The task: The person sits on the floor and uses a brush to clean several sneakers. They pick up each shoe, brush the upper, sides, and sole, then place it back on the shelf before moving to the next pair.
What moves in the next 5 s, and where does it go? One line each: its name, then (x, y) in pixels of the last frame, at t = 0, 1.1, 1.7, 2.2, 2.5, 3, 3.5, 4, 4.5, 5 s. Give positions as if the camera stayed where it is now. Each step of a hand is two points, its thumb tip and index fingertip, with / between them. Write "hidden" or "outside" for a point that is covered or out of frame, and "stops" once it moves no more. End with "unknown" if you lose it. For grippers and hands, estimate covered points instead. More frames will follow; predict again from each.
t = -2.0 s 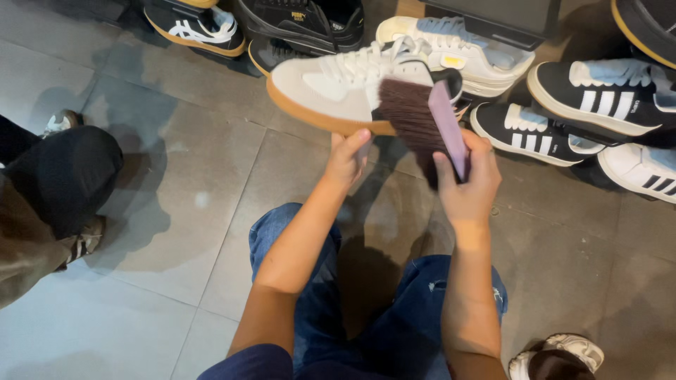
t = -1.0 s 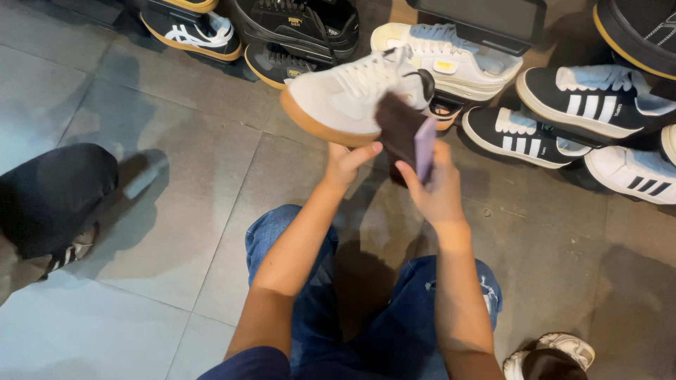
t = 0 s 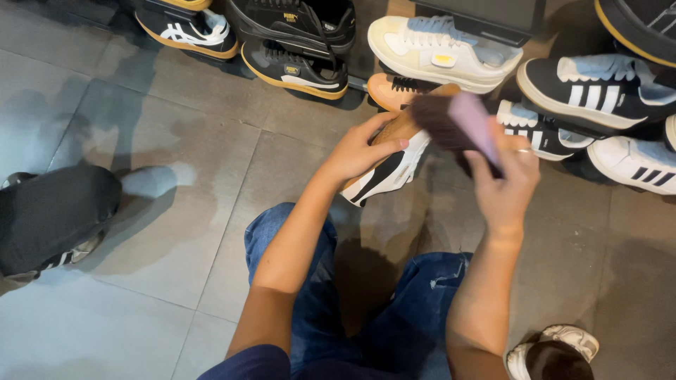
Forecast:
white sneaker with black stripe and gum sole: (399, 151) (401, 146) (406, 142) (341, 69) (312, 82) (400, 143) (333, 111) (314, 94) (301, 95) (300, 92)
purple brush with dark bristles: (459, 129) (519, 115) (514, 114) (416, 145) (465, 143) (476, 118) (408, 149) (461, 137) (441, 142) (458, 154)
left hand: (405, 148)/(402, 121) (381, 129)/(394, 142) (392, 140)/(403, 122) (331, 104)/(313, 86) (271, 103)/(296, 73) (382, 104)/(409, 121) (305, 92)/(352, 84) (276, 107)/(310, 85) (265, 113)/(290, 87) (263, 113)/(294, 86)
right hand: (469, 155)/(496, 127) (519, 142)/(554, 130) (508, 143)/(552, 131) (442, 167)/(441, 150) (475, 167)/(489, 136) (468, 145)/(504, 125) (419, 178)/(434, 151) (477, 163)/(489, 136) (472, 169)/(461, 143) (481, 175)/(457, 144)

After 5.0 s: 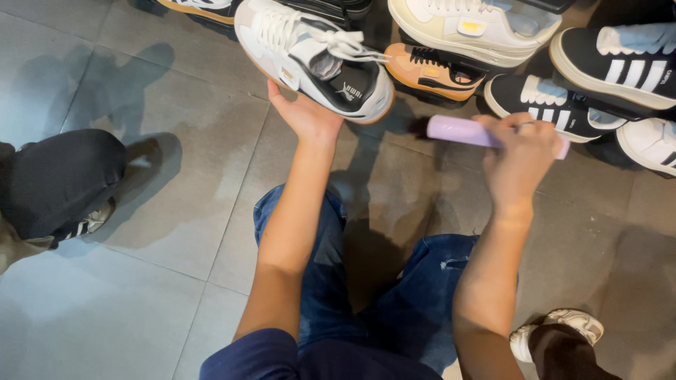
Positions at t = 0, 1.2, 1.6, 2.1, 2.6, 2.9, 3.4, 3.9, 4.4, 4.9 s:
white sneaker with black stripe and gum sole: (314, 61) (420, 121) (409, 94) (365, 62) (321, 57) (333, 62) (344, 65) (357, 61) (386, 64) (402, 105)
purple brush with dark bristles: (481, 133) (538, 93) (477, 127) (474, 134) (447, 142) (473, 108) (464, 125) (466, 114) (569, 102) (491, 107)
left hand: (274, 83)/(306, 54) (400, 89)/(423, 95) (390, 79)/(403, 87) (337, 66)/(338, 53) (268, 89)/(288, 54) (276, 87)/(303, 53) (279, 88)/(312, 61) (291, 84)/(329, 49) (417, 113)/(336, 47) (392, 140)/(398, 79)
right hand: (504, 156)/(481, 122) (538, 129)/(578, 103) (505, 146)/(495, 125) (490, 154)/(473, 127) (457, 158)/(437, 141) (478, 136)/(500, 113) (481, 133)/(483, 115) (468, 140)/(490, 114) (545, 126)/(619, 106) (493, 134)/(520, 112)

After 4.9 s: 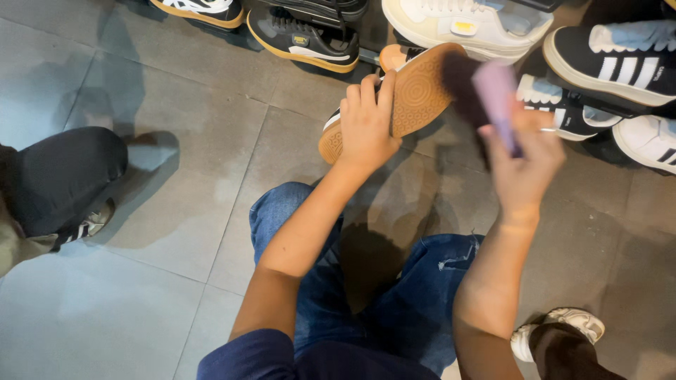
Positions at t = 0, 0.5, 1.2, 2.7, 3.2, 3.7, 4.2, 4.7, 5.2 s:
white sneaker with black stripe and gum sole: (396, 103) (404, 109) (370, 102) (336, 71) (405, 53) (514, 3) outside outside outside
purple brush with dark bristles: (484, 103) (470, 99) (520, 96) (480, 106) (506, 118) (591, 91) outside outside (548, 53)
cream and white sneaker: (467, 25) (467, 25) (467, 25) (467, 25) (467, 25) (467, 25) (467, 25) (467, 25) (478, 16)
left hand: (387, 139)/(391, 78) (401, 157)/(398, 90) (361, 84)/(358, 83) (303, 75)/(313, 68) (406, 100)/(337, 41) (450, 56)/outside outside outside (443, 17)/outside
right hand: (486, 130)/(512, 108) (477, 133)/(500, 99) (502, 124)/(547, 105) (469, 128)/(495, 121) (510, 130)/(517, 93) (612, 89)/(630, 54) outside outside (574, 43)/(590, 27)

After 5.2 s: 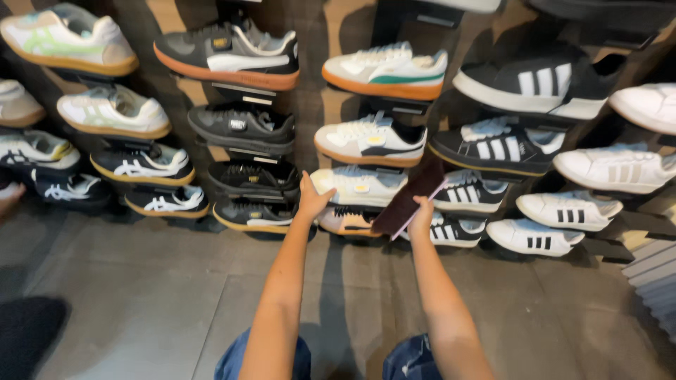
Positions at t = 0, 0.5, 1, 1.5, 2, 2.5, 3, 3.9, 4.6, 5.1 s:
purple brush with dark bristles: (410, 201) (398, 203) (412, 225) (435, 239) (396, 259) (403, 225) (357, 235) (367, 233) (367, 235) (375, 245)
cream and white sneaker: (359, 187) (353, 192) (360, 215) (365, 208) (314, 234) (323, 244) (337, 252) (345, 263) stops
left hand: (343, 191)/(305, 170) (338, 196)/(309, 178) (334, 236)/(305, 208) (316, 227)/(285, 197) (248, 245)/(270, 216) (276, 250)/(295, 230) (297, 252)/(313, 240) (307, 243)/(325, 241) (304, 246)/(317, 253) (307, 245)/(323, 248)
right hand: (419, 193)/(424, 185) (405, 192)/(410, 187) (419, 220)/(417, 212) (441, 247)/(443, 230) (406, 266)/(397, 259) (405, 233)/(409, 205) (370, 244)/(370, 227) (371, 232)/(380, 219) (369, 235)/(376, 220) (376, 237)/(395, 240)

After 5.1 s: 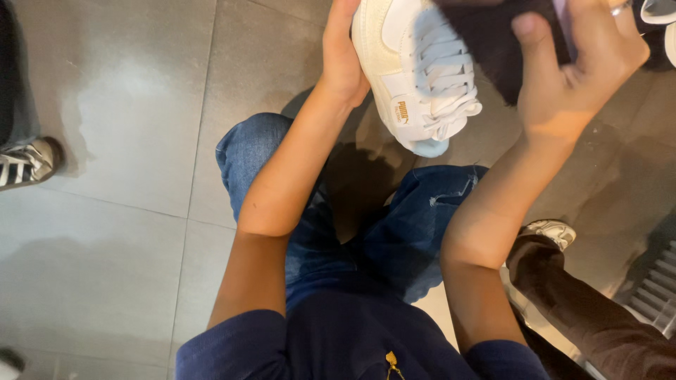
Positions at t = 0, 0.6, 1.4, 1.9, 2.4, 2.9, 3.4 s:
purple brush with dark bristles: (507, 37) (543, 13) (542, 19) (557, 15) (541, 32) (553, 35) (512, 45)
left hand: outside/(389, 10) outside/(388, 3) outside outside outside/(397, 7) outside/(405, 8) outside/(407, 8)
right hand: (526, 26)/(556, 31) outside outside outside (570, 27)/outside (588, 27)/outside (544, 12)/(562, 47)

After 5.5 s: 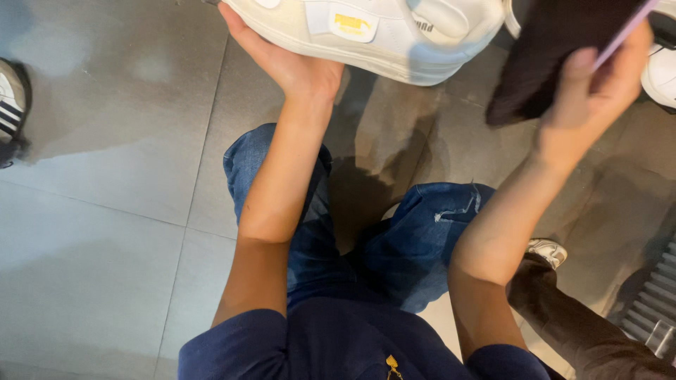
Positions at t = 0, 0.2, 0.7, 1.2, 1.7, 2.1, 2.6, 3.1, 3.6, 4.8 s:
purple brush with dark bristles: (565, 51) (538, 28) (484, 13) (431, 11) (445, 58) (469, 22) (613, 7) (515, 23) outside (492, 29)
cream and white sneaker: (364, 30) (348, 18) outside outside outside (410, 63) (416, 72) (411, 83) (431, 68) (408, 71)
left hand: (226, 8)/outside (229, 19)/outside (210, 20)/outside (240, 49)/outside (226, 38)/outside outside (429, 95)/(431, 23) (426, 98)/(428, 19) (421, 102)/(439, 25) (386, 85)/(412, 32)
right hand: (586, 62)/(624, 10) (541, 28)/outside (484, 54)/(532, 22) (438, 57)/(479, 19) (442, 84)/(448, 56) (478, 53)/(506, 22) (596, 38)/(645, 11) (526, 58)/(572, 23) (601, 25)/outside (507, 64)/(546, 35)

